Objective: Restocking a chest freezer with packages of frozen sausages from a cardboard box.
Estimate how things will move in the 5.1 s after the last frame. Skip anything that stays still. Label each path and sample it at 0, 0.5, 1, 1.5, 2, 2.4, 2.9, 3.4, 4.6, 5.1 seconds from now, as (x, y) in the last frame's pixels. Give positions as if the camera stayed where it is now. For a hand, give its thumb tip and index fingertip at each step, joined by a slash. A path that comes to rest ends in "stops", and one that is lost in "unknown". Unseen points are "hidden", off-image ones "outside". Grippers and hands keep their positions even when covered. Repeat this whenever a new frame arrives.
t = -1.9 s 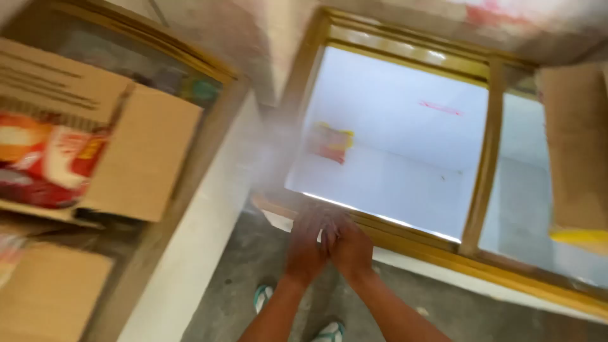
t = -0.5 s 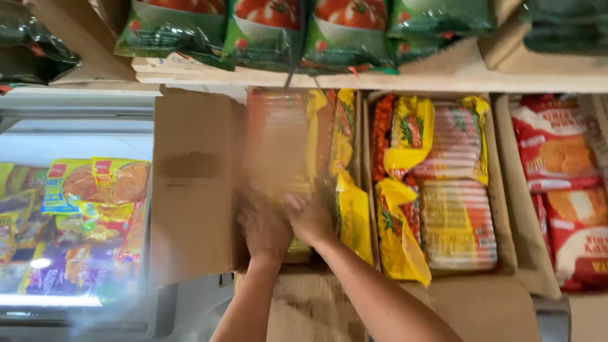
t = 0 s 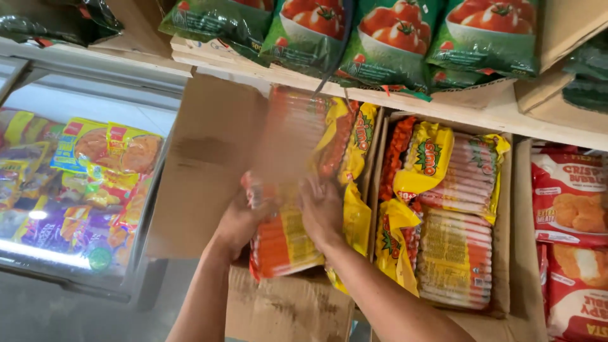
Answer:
yellow and orange sausage package: (290, 228) (348, 198) (339, 186) (348, 191) (329, 171) (331, 167) (337, 170) (322, 166) (344, 166) (333, 154)
small pink cloth: (315, 190) (337, 167) hidden hidden hidden hidden (383, 131) (341, 137) (401, 161) (378, 142)
left hand: (277, 202)/(274, 190) (311, 183)/(342, 183) (292, 174)/(328, 175) (276, 165)/(329, 173) (332, 194)/(332, 181) (331, 202)/(329, 178) (338, 177)/(326, 145) (344, 181)/(347, 161) (337, 194)/(330, 180) (338, 199)/(334, 179)
right hand: (303, 182)/(308, 188) (332, 166)/(335, 143) (317, 161)/(325, 140) (306, 173)/(312, 168) (352, 143)/(358, 118) (344, 148)/(339, 123) (373, 126)/(365, 121) (320, 157)/(317, 123) (383, 154)/(401, 125) (329, 152)/(372, 117)

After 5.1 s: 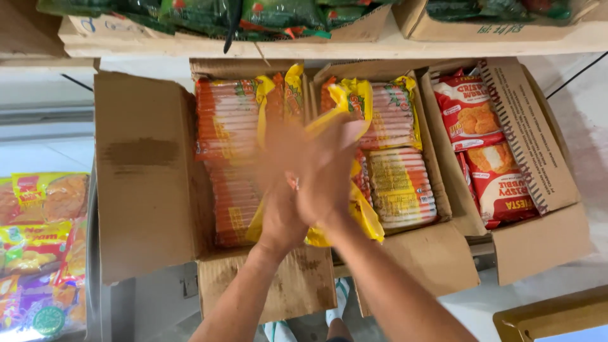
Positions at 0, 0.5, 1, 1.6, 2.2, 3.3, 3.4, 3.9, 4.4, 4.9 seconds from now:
yellow and orange sausage package: (306, 152) (297, 156) (304, 172) (291, 170) (284, 179) (275, 185) (272, 188) (276, 189) (272, 188) (273, 183)
small pink cloth: (351, 131) (342, 133) (369, 130) (307, 193) (340, 137) (315, 216) (326, 190) (318, 196) (321, 188) (329, 176)
left hand: (319, 196)/(311, 176) (315, 197)/(310, 178) (313, 205)/(304, 177) (281, 183)/(288, 179) (272, 199)/(284, 187) (259, 192)/(249, 184) (259, 193)/(247, 185) (264, 192)/(253, 185) (260, 193)/(250, 188) (249, 187)/(260, 180)
right hand: (303, 151)/(340, 107) (292, 156)/(338, 109) (341, 137)/(347, 119) (294, 195)/(290, 168) (315, 162)/(320, 133) (326, 217)/(312, 204) (328, 194)/(317, 180) (311, 205)/(303, 199) (317, 193)/(314, 181) (319, 180)/(317, 177)

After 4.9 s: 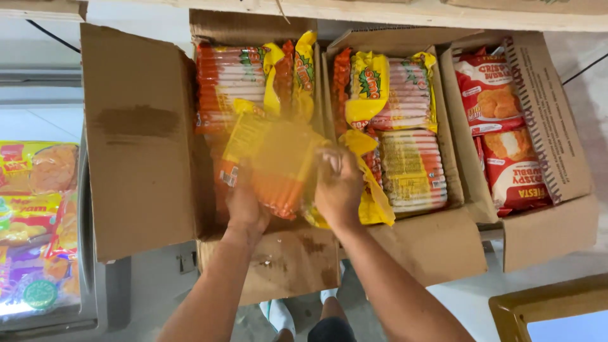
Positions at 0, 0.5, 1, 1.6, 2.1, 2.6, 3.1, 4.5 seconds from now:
yellow and orange sausage package: (271, 160) (272, 163) (270, 156) (267, 157) (271, 149) (292, 143) (347, 136) (333, 147)
small pink cloth: (332, 160) (317, 159) (320, 149) (325, 135) (340, 138) (357, 142) (378, 147) (367, 123)
left hand: (245, 160)/(257, 154) (261, 171)/(262, 166) (263, 170)/(264, 159) (261, 170)/(255, 153) (256, 163)/(274, 152) (301, 161)/(305, 137) (350, 174)/(343, 125) (328, 160)/(352, 131)
right hand: (320, 162)/(319, 159) (315, 159)/(322, 132) (309, 152)/(310, 148) (309, 135)/(318, 122) (302, 184)/(293, 160) (325, 180)/(321, 153) (362, 156)/(355, 150) (374, 124)/(369, 121)

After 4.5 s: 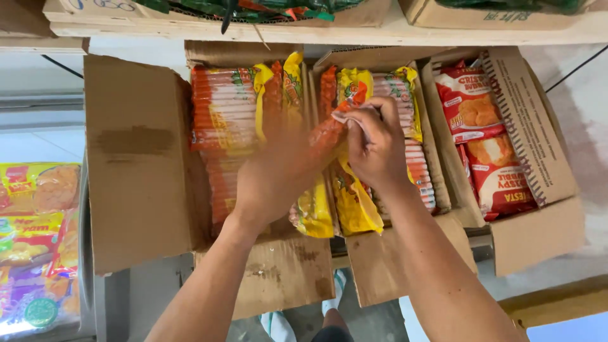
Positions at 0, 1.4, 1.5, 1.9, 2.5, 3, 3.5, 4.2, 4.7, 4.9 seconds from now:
yellow and orange sausage package: (313, 144) (302, 165) (302, 151) (317, 164) (319, 168) (320, 159) (322, 165) (322, 176) (327, 166) (330, 158)
small pink cloth: (346, 119) (334, 155) (316, 169) hidden hidden hidden hidden hidden (318, 101) (327, 109)
left hand: (310, 157)/(330, 127) (307, 182)/(319, 143) (287, 178)/(287, 149) (278, 163)/(285, 141) (279, 163)/(288, 150) (298, 193)/(291, 182) (296, 181)/(296, 174) (305, 181)/(297, 168) (303, 178)/(293, 165) (305, 178)/(293, 158)
right hand: (353, 119)/(347, 116) (336, 152)/(333, 147) (317, 170)/(316, 165) (294, 194)/(291, 179) (296, 199)/(296, 197) (291, 144)/(285, 131) (289, 134)/(283, 126) (302, 130)/(301, 124) (304, 125)/(306, 124) (293, 153)/(298, 153)

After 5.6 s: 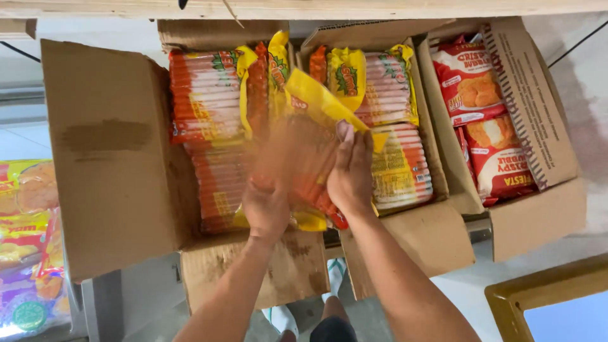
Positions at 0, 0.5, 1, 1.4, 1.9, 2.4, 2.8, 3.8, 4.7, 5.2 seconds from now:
yellow and orange sausage package: (312, 152) (300, 153) (291, 163) (298, 153) (287, 156) (345, 167) (497, 211) outside outside outside
small pink cloth: (345, 131) (347, 134) (330, 165) (314, 192) (292, 231) (408, 165) hidden hidden outside outside
left hand: (279, 178)/(275, 176) (272, 173)/(263, 165) (271, 180)/(244, 166) (270, 177)/(232, 171) (255, 171)/(243, 167) (306, 176)/(301, 160) (461, 223)/(461, 206) outside outside outside/(606, 219)
right hand: (345, 143)/(354, 127) (352, 134)/(351, 130) (336, 152)/(333, 145) (314, 210)/(302, 190) (304, 241)/(298, 225) (417, 175)/(410, 156) (600, 259)/(584, 237) outside outside outside

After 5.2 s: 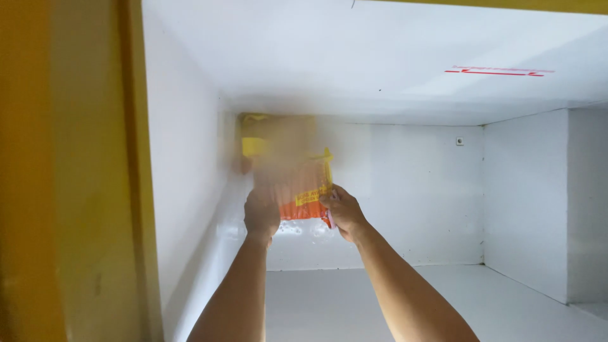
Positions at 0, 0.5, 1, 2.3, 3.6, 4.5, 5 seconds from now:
yellow and orange sausage package: (293, 182) (284, 151) (277, 156) (280, 159) (280, 159) (280, 159) hidden
small pink cloth: (333, 207) (321, 206) (311, 205) hidden hidden hidden hidden
left hand: (270, 189)/(267, 191) (267, 182)/(251, 177) (284, 173)/(286, 172) (304, 204)/(295, 207) unknown
right hand: (322, 198)/(321, 187) (304, 171)/(307, 149) (312, 192)/(320, 180) (319, 205)/(318, 200) unknown

